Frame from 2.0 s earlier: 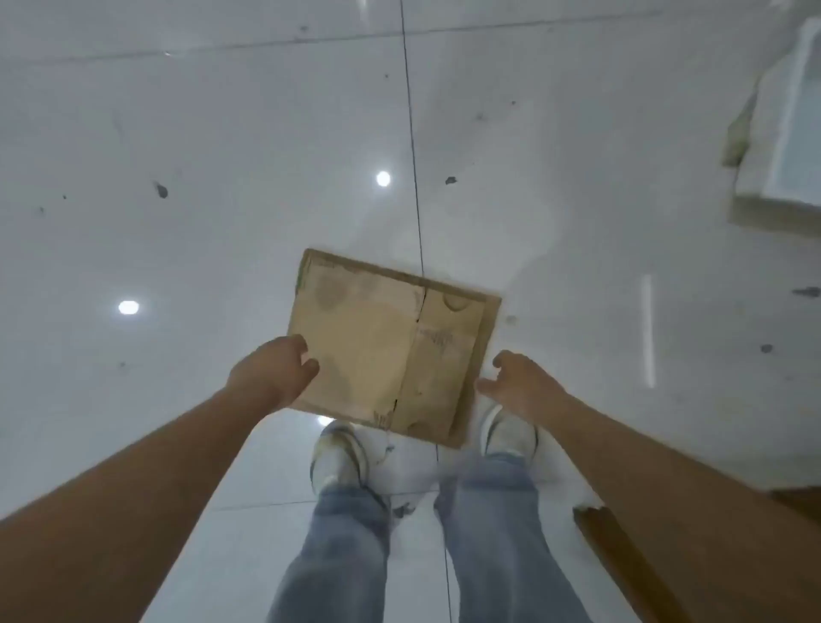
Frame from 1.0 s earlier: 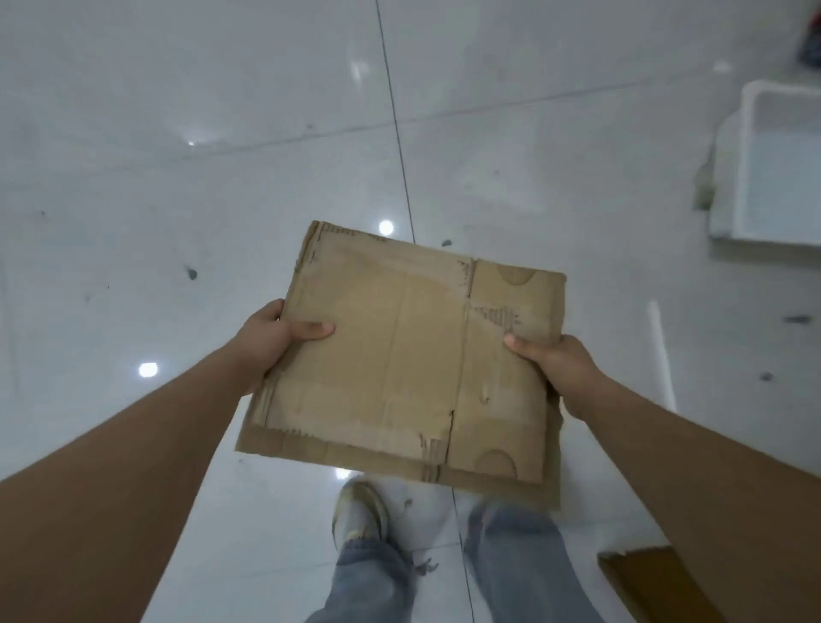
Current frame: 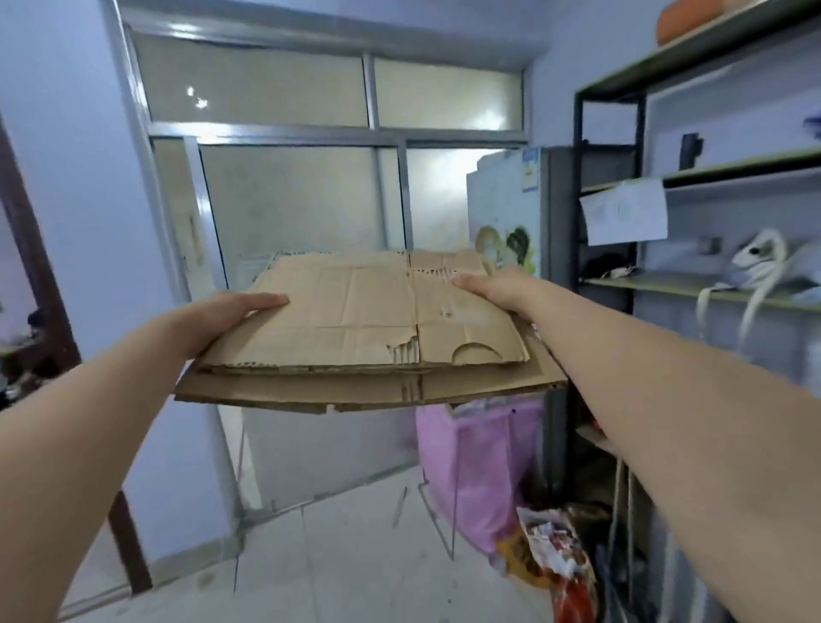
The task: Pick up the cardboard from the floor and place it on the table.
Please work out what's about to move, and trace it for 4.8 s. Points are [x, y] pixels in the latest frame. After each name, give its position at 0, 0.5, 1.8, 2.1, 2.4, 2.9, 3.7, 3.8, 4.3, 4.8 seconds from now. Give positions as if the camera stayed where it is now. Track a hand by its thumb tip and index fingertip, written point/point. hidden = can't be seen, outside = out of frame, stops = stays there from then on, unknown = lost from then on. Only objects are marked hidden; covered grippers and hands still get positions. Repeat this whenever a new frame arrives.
stack of flattened cardboard: [372, 328] [474, 263] hidden hidden hidden hidden hidden hidden hidden hidden
left hand: [290, 299]/[274, 326] [357, 223]/[346, 267] unknown
right hand: [445, 275]/[465, 281] [638, 171]/[738, 171] unknown

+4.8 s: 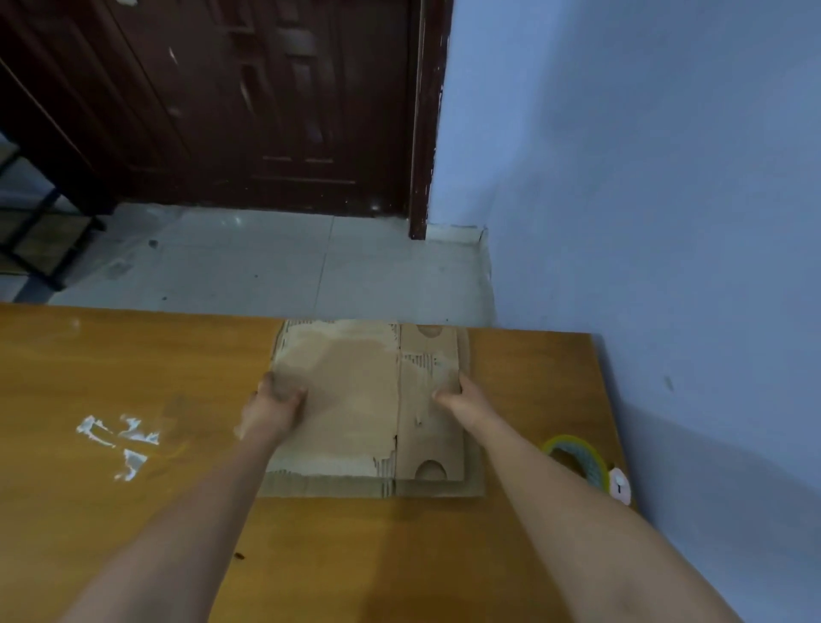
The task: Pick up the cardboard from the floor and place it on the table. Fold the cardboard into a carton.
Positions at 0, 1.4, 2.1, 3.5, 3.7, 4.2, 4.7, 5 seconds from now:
stack of flattened cardboard: [369, 406] [356, 395] stops
small cardboard carton: hidden [418, 571] outside [407, 620] [408, 605] outside [429, 584] [427, 588]
left hand: [304, 383]/[266, 372] [338, 608]/[316, 562] [284, 561]/[303, 485] [351, 547]/[345, 490] [349, 553]/[341, 522] outside/[358, 574] outside/[323, 547] outside/[325, 576]
right hand: [427, 393]/[447, 377] [528, 534]/[479, 533] [540, 596]/[514, 563] outside/[525, 520] [525, 581]/[497, 534] [623, 597]/[518, 599] outside/[528, 595] outside/[504, 609]

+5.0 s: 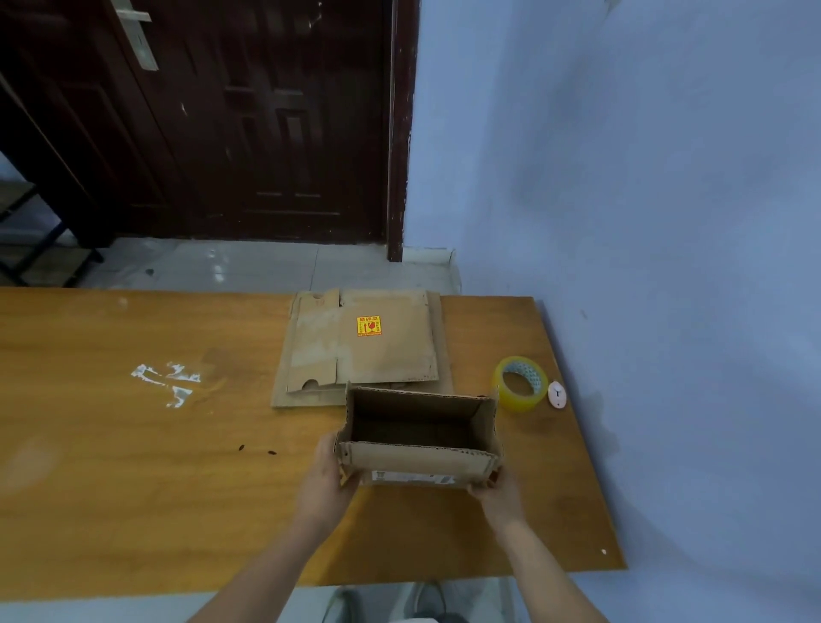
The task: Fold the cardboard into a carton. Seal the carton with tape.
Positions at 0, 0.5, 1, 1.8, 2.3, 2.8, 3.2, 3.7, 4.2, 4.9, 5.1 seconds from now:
small cardboard carton: [418, 439] [421, 436] [426, 435] [420, 434] [398, 431] [396, 429] [394, 430] [396, 430] [400, 436] stops
yellow tape roll: [520, 384] [520, 384] [520, 384] [520, 384] [520, 384] [518, 375] [522, 377] [501, 381] [492, 356] [447, 311] [437, 321]
left hand: [361, 473]/[345, 432] [346, 395]/[344, 384] [386, 401]/[382, 372] [384, 407]/[368, 382] [389, 415]/[374, 411] [399, 410]/[386, 384] [399, 408]/[387, 380] [401, 408]/[386, 380] [477, 311]/[463, 318] [396, 299]/[405, 306] [381, 282]/[386, 298]
right hand: [467, 488]/[474, 456] [502, 413]/[506, 398] [471, 438]/[470, 407] [460, 405]/[487, 375] [441, 410]/[446, 403] [494, 386]/[511, 353] [489, 378]/[501, 354] [492, 358]/[490, 358] [449, 308]/[458, 330] [448, 302]/[470, 247] [443, 316]/[447, 260]

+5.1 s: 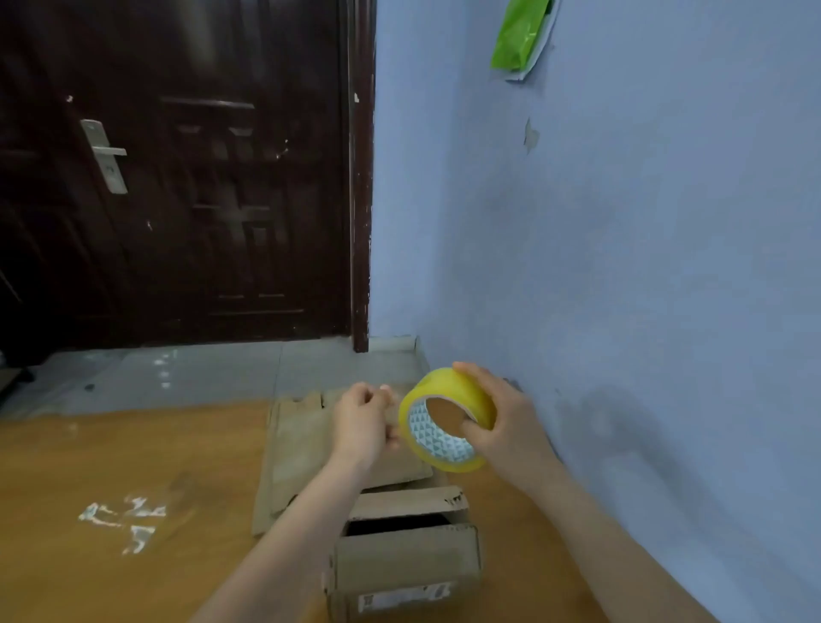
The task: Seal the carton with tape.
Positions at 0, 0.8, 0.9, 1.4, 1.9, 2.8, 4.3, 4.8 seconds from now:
yellow tape roll: [446, 420] [506, 387] [493, 398] [519, 466] [525, 495] [498, 510] [511, 502] [498, 510]
left hand: [381, 385]/[388, 401] [344, 405]/[357, 423] [334, 409]/[349, 425] [319, 487]/[339, 494] [322, 508]/[335, 519] [309, 514]/[325, 510] [312, 521]/[308, 529] [309, 527]/[305, 525]
right hand: [453, 415]/[448, 361] [526, 385]/[534, 346] [526, 408]/[508, 356] [540, 459]/[519, 420] [548, 498]/[526, 444] [519, 519]/[500, 472] [546, 517]/[518, 464] [529, 528]/[506, 480]

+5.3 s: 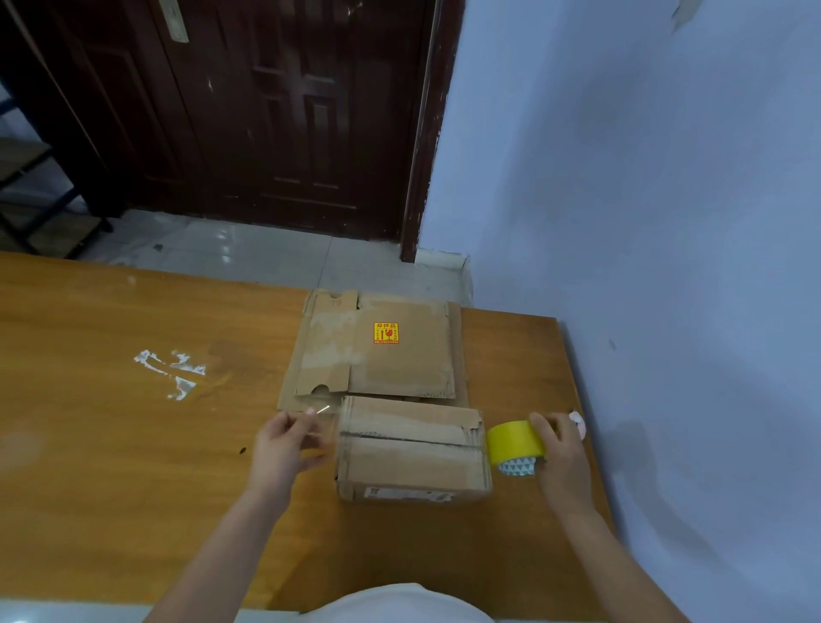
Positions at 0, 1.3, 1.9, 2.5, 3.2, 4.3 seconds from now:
small cardboard carton: [412, 450] [350, 455] [270, 450] [295, 456] [319, 457] [336, 438]
yellow tape roll: [517, 447] [459, 475] [387, 487] [402, 499] [440, 529] [451, 528]
left hand: [311, 409]/[317, 422] [272, 438]/[282, 440] [353, 431]/[351, 400] [356, 431]/[350, 409] [341, 432]/[338, 416] [438, 499]/[343, 455]
right hand: [548, 470]/[531, 424] [482, 490]/[469, 446] [381, 505]/[393, 460] [401, 519]/[398, 464] [423, 506]/[421, 501] [574, 416]/[585, 428]

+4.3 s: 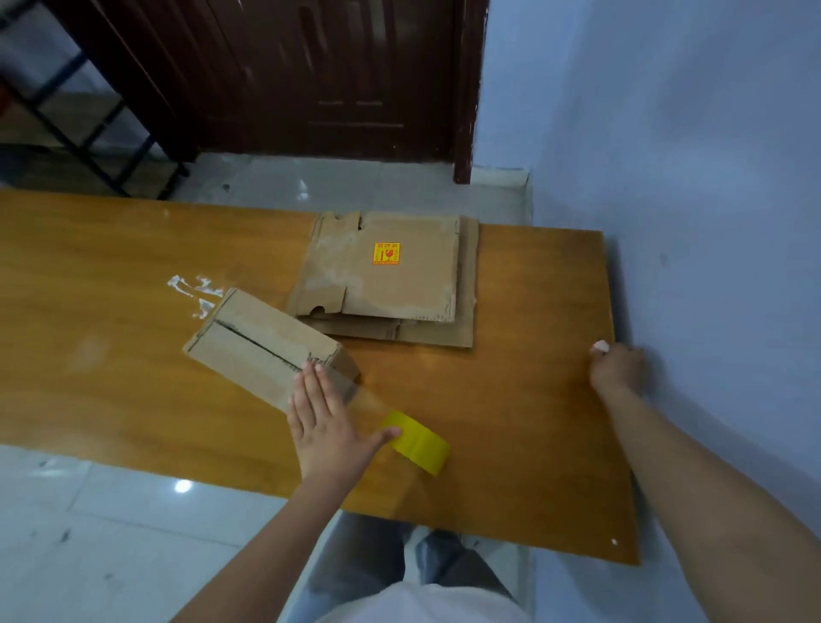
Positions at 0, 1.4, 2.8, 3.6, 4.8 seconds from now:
small cardboard carton: [269, 351] [262, 353] [264, 353] [262, 359] [263, 388]
yellow tape roll: [417, 442] [417, 442] [417, 442] [415, 457] [364, 384]
small pink oval cutter: [600, 348] [362, 395] [456, 389] stops
left hand: [400, 418]/[315, 371] [401, 421]/[317, 365] [399, 422]/[313, 364] [325, 414]/[303, 372] [348, 286]/[346, 311]
right hand: [598, 345]/[614, 359] [355, 391]/[365, 374] [361, 412]/[367, 401] [376, 421]/[382, 421] [344, 316]/[351, 321]

